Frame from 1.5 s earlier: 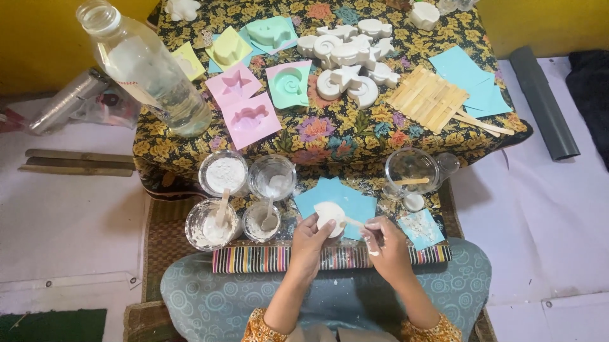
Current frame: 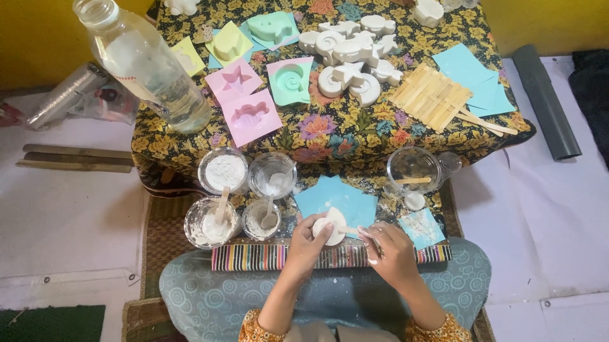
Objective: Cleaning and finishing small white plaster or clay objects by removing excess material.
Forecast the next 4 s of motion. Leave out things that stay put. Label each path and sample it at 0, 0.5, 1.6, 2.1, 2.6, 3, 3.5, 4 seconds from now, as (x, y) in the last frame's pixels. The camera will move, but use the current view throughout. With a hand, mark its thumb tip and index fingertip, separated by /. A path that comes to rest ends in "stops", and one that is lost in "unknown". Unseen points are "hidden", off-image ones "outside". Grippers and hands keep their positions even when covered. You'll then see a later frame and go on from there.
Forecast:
white plaster snail shell cast: (329, 228) (331, 232) (334, 237) (341, 237) (340, 231) (335, 213) (333, 214) (337, 219)
small wooden craft stick: (350, 231) (353, 234) (362, 235) (370, 221) (368, 220) (368, 222) (354, 233) (351, 225)
left hand: (332, 224)/(333, 214) (334, 229)/(336, 220) (335, 232)/(341, 227) (343, 232)/(339, 224) (341, 221)/(342, 203) (329, 219)/(327, 207) (334, 219)/(327, 204) (337, 223)/(334, 204)
right hand: (363, 236)/(363, 228) (364, 239)/(364, 234) (373, 237)/(371, 235) (365, 234)/(361, 212) (347, 224)/(346, 221) (349, 227)/(348, 220) (366, 238)/(364, 233) (361, 229)/(361, 223)

